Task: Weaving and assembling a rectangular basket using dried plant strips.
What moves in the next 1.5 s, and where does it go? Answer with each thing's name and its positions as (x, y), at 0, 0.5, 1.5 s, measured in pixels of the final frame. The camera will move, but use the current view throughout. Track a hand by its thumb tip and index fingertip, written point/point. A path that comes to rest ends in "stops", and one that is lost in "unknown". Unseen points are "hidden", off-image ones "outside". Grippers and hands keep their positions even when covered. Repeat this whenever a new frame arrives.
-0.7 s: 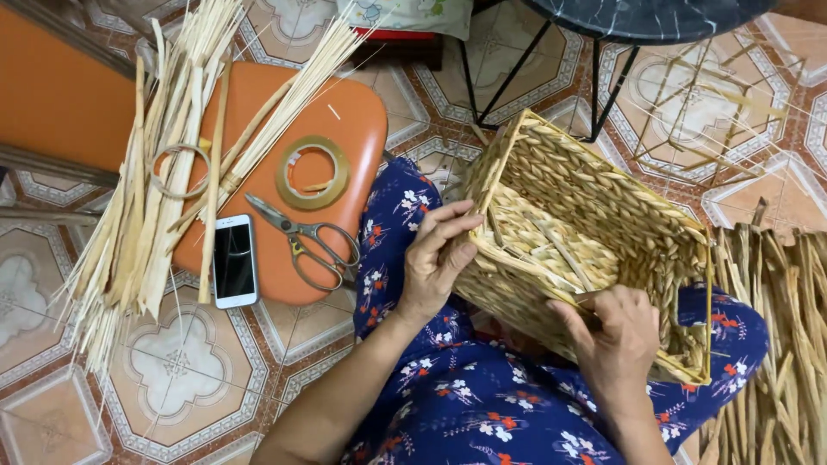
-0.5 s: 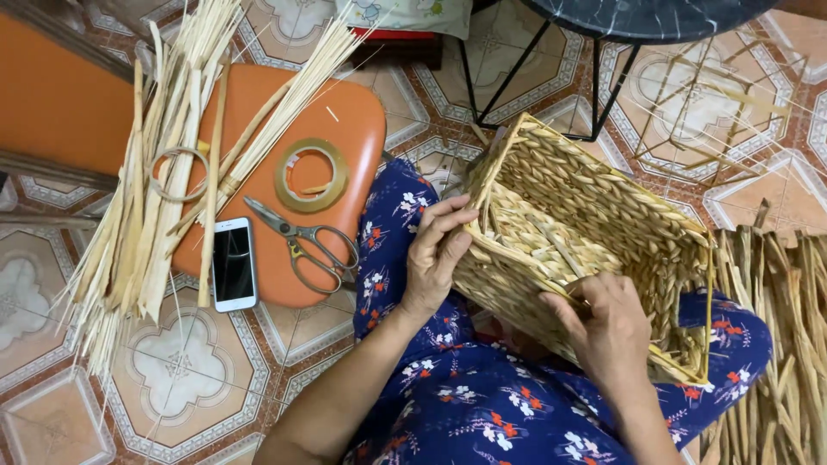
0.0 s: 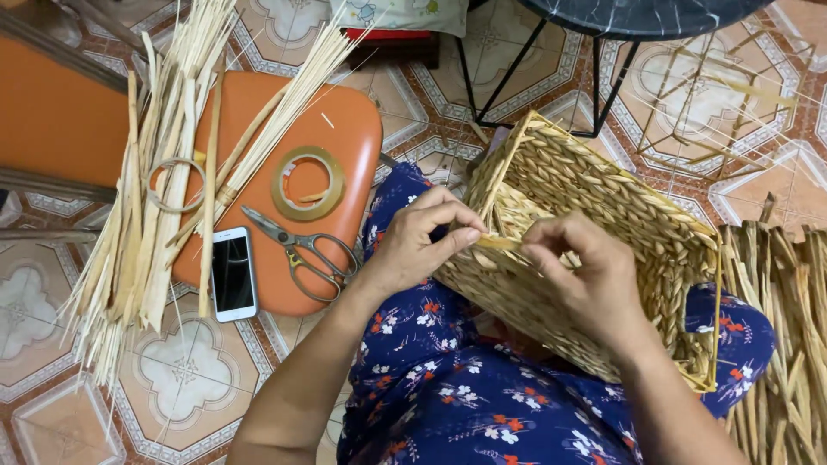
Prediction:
dried plant weaving strip: (499, 243) (492, 231) (473, 215)
left hand: (474, 235)/(477, 227) (473, 248)/(479, 220) (470, 247)/(462, 212)
right hand: (526, 251)/(531, 238) (530, 236)/(518, 214) (490, 213)/(484, 203)

